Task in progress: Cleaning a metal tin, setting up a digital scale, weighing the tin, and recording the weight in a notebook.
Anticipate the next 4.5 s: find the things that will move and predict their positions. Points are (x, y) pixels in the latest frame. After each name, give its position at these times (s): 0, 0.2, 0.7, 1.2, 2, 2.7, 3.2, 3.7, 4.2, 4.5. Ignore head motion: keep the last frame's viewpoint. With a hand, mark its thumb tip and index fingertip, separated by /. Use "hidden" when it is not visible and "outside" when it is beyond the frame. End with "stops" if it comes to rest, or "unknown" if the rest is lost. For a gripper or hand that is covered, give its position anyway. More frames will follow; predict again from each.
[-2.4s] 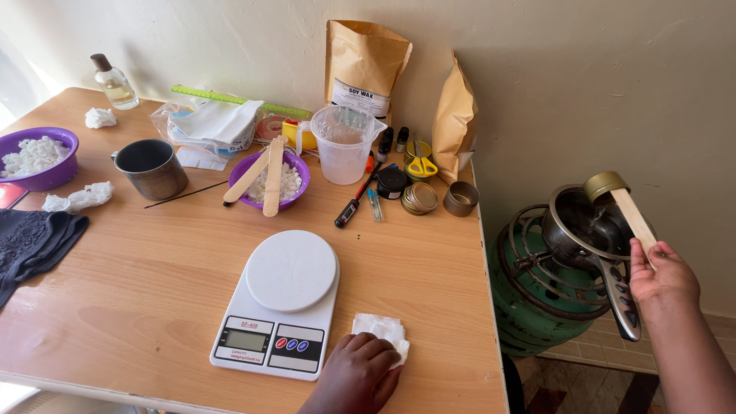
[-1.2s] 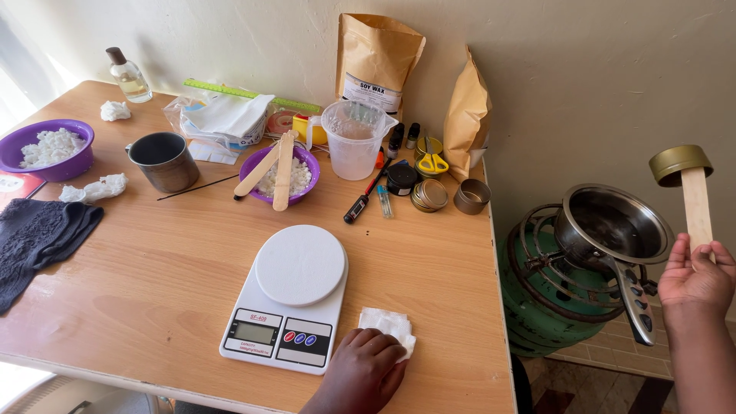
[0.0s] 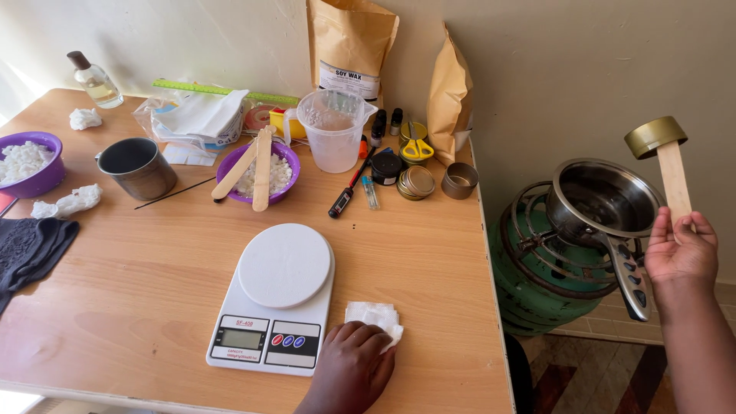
gold metal tin: (655, 137) (652, 139) (656, 126) (501, 217) (375, 254) (386, 264) (403, 270) (385, 244) (384, 267) (366, 267)
flat wooden stick: (675, 186) (673, 186) (689, 180) (558, 279) (466, 249) (403, 255) stops
folded white tissue: (375, 322) (374, 321) (367, 318) (401, 255) (405, 261) (398, 289) (442, 252) (407, 289) (402, 264) (382, 267)
left hand: (393, 347)/(390, 346) (393, 345)/(390, 344) (359, 310)/(361, 312) (369, 245)/(394, 227) (355, 242)/(379, 237) (364, 244)/(374, 239) (381, 249)/(398, 251) (358, 238)/(378, 236) (377, 245)/(401, 252) (360, 242)/(388, 250)
right hand: (672, 221)/(697, 216) (672, 222)/(696, 218) (695, 219)/(717, 215) (600, 312)/(607, 306) (516, 269)/(522, 256) (411, 249)/(409, 242) (466, 254)/(473, 248) (418, 286)/(417, 284) (403, 288)/(410, 272) (367, 299)/(376, 270)

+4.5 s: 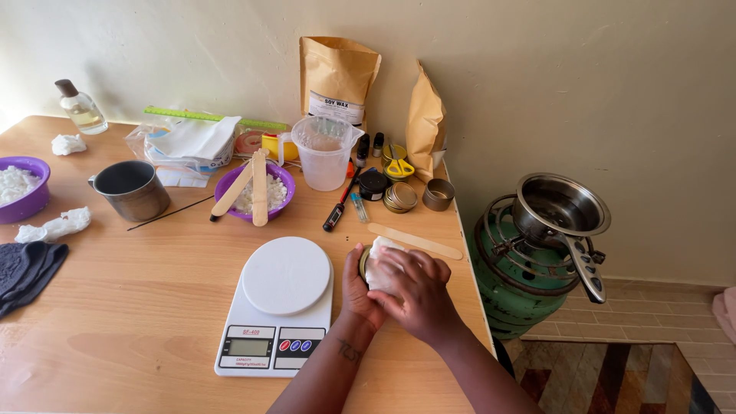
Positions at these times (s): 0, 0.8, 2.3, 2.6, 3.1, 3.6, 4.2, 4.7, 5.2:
gold metal tin: (367, 266) (388, 266) (379, 267) (375, 264) (375, 267) (395, 265) (433, 272) stops
folded white tissue: (383, 263) (389, 295) (402, 274) (473, 258) (458, 252) (393, 286) (453, 244) (404, 258) (443, 248)
left hand: (361, 243)/(386, 249) (375, 245)/(379, 264) (373, 245)/(390, 253) (356, 242)/(381, 248) (358, 243)/(398, 250) (379, 248)/(395, 262) (412, 263)/(414, 267) (405, 267)/(406, 265) (427, 284)/(424, 282)
right hand: (371, 293)/(379, 264) (395, 306)/(388, 291) (392, 296)/(397, 275) (454, 268)/(465, 255) (446, 272)/(467, 253) (381, 305)/(391, 284) (456, 246)/(455, 240) (413, 279)/(397, 259) (470, 247)/(448, 243)

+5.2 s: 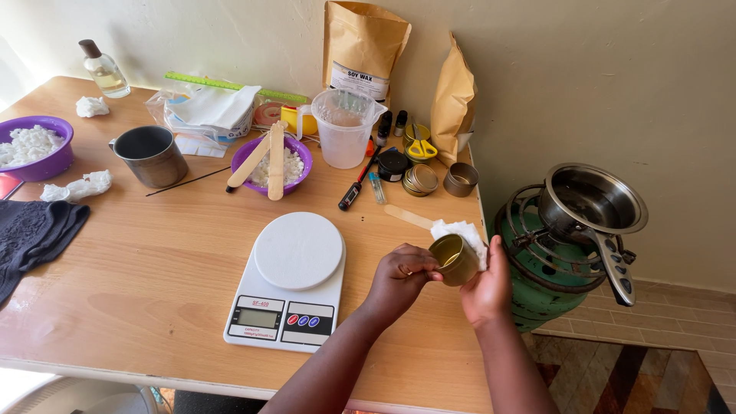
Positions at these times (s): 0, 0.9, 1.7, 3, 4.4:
gold metal tin: (454, 259) (451, 245) (443, 254) (431, 244) (453, 241)
folded white tissue: (465, 237) (457, 226) (455, 237) (419, 252) (430, 250)
left hand: (445, 273)/(442, 270) (447, 265)/(443, 256) (444, 269)/(439, 268) (404, 242)/(430, 233) (399, 239)/(440, 227)
right hand: (494, 238)/(469, 232) (457, 253)/(462, 227) (486, 247)/(452, 225) (448, 254)/(448, 219) (432, 249)/(468, 215)

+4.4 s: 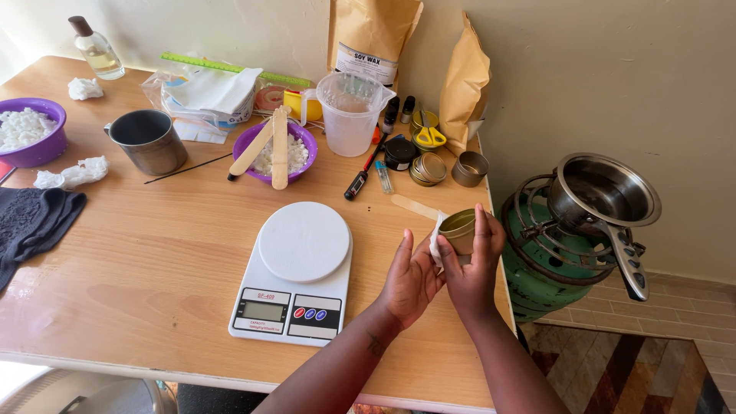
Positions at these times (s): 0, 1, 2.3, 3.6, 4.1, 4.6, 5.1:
gold metal tin: (461, 233) (438, 237) (459, 232) (412, 237) (424, 235) (429, 244) (421, 242)
folded white tissue: (437, 241) (423, 222) (437, 235) (444, 240) (445, 266) (448, 246) (415, 260)
left hand: (405, 231)/(448, 219) (389, 224)/(432, 214) (422, 233)/(443, 217) (431, 239)/(415, 222) (447, 262)/(409, 207) (447, 266)/(409, 218) (398, 222)/(422, 231)
right hand: (439, 241)/(477, 207) (449, 245)/(466, 211) (435, 245)/(478, 217) (447, 258)/(442, 236) (447, 256)/(450, 249) (448, 256)/(447, 248) (407, 291)/(408, 254)

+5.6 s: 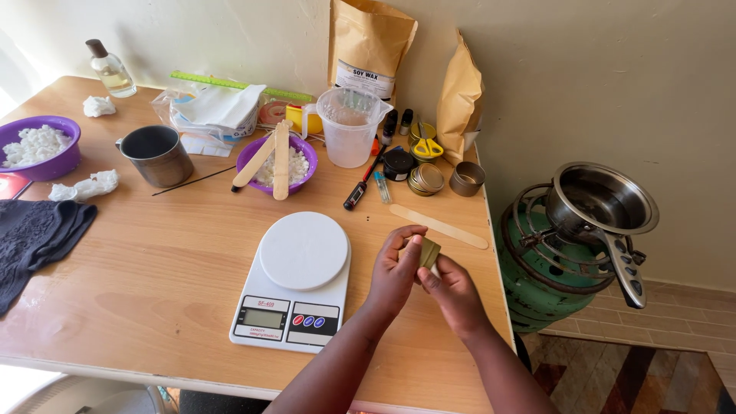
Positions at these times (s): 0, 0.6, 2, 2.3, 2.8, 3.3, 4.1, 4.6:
gold metal tin: (427, 253) (405, 254) (465, 205) stops
folded white tissue: (432, 258) (460, 249) (434, 296) (434, 296) (426, 256) (395, 247) (419, 256) (406, 245)
left hand: (417, 239)/(425, 231) (384, 229)/(408, 226) (380, 229)/(416, 222) (376, 236)/(409, 222) (371, 236)/(391, 222) (376, 225)/(426, 240) (422, 250)/(415, 251) (392, 235)/(408, 227)
right hand: (419, 270)/(419, 273) (457, 258)/(466, 240) (454, 217)/(492, 191) (401, 271)/(407, 231) (435, 269)/(432, 241) (403, 235)/(403, 248) (427, 232)/(436, 224) (408, 247)/(418, 218)

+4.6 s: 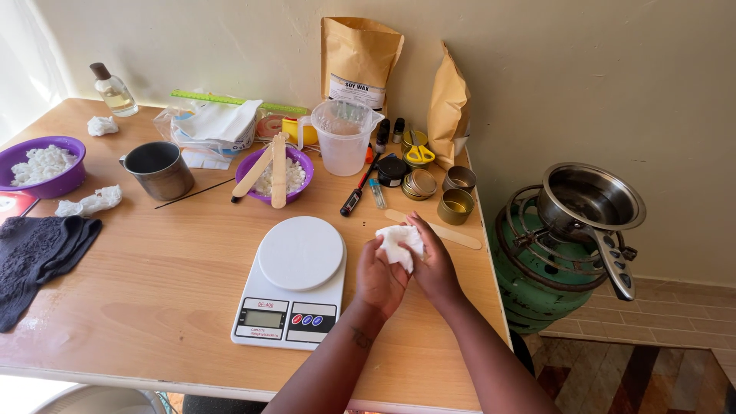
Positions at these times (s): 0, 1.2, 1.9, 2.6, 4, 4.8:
folded white tissue: (399, 245) (400, 313) (365, 339) (294, 223) (320, 200) (320, 200)
white digital scale: (292, 282) (294, 281) (368, 295) stops
red exercise book: (14, 206) (14, 206) (14, 206) (14, 206) (14, 206) outside
left hand: (387, 236)/(402, 228) (275, 294)/(247, 265) (375, 341)/(356, 304) (298, 246)/(302, 233) (277, 254)/(283, 243) outside
right hand: (403, 248)/(411, 219) (425, 342)/(398, 322) (392, 322)/(382, 314) (436, 318)/(432, 315) (358, 348)/(354, 328) outside

